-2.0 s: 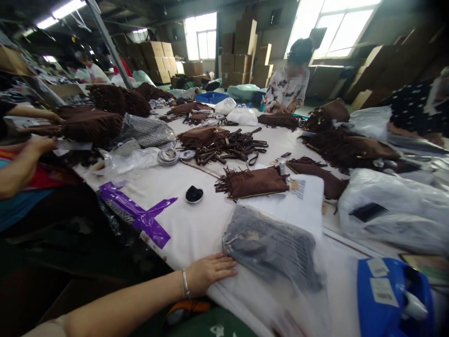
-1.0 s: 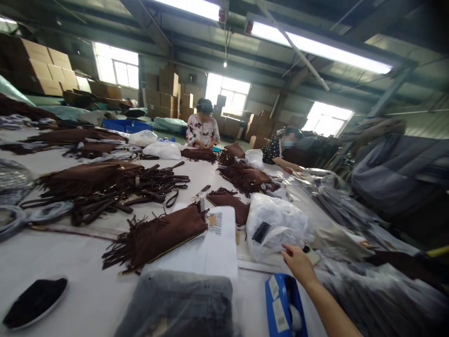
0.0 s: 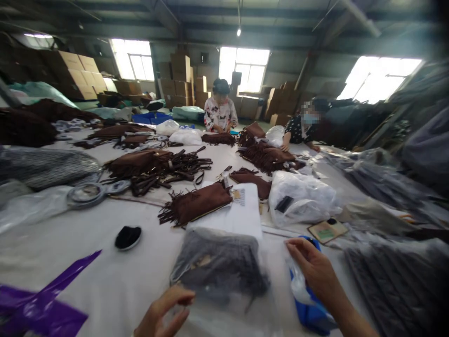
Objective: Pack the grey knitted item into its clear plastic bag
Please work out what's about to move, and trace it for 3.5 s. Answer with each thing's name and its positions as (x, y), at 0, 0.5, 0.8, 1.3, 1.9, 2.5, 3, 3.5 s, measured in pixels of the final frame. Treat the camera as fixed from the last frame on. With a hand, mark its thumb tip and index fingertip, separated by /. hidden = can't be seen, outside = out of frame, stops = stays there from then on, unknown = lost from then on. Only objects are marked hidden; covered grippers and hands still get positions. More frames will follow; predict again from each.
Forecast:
small translucent plastic bag: (300, 286) (236, 323) (240, 304) (240, 296) (241, 286) (247, 282) (229, 262) (234, 259)
left hand: (190, 303)/(198, 296) (239, 333)/outside (231, 313)/(227, 321) (219, 289)/(212, 306) (225, 281)/(225, 289) (220, 268)/(223, 286) (219, 257)/(223, 261) (224, 252)/(227, 267)
right hand: (287, 250)/(286, 246) (245, 302)/(244, 296) (250, 307)/(242, 290) (258, 296)/(255, 293) (264, 276)/(264, 291) (261, 275)/(259, 286) (291, 213)/(293, 213) unknown

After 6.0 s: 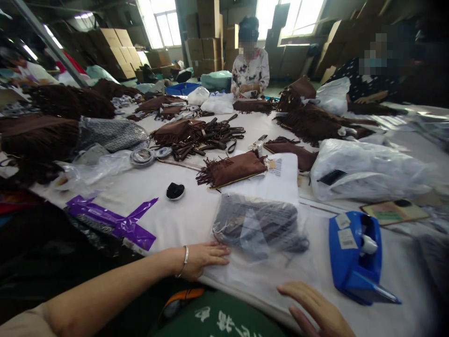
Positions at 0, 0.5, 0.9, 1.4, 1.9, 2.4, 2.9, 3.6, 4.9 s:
grey knitted item in clear plastic bag: (258, 227) (258, 231) (256, 252) (264, 253) (261, 253) (261, 250) (262, 251) (257, 246) (259, 247)
left hand: (200, 274)/(230, 266) (210, 245)/(217, 245) (209, 222)/(206, 225) (248, 243)/(245, 242) (246, 241)/(244, 241) (247, 242)/(244, 241) (247, 243)/(243, 240) (246, 242)/(243, 239) (225, 230)/(223, 230)

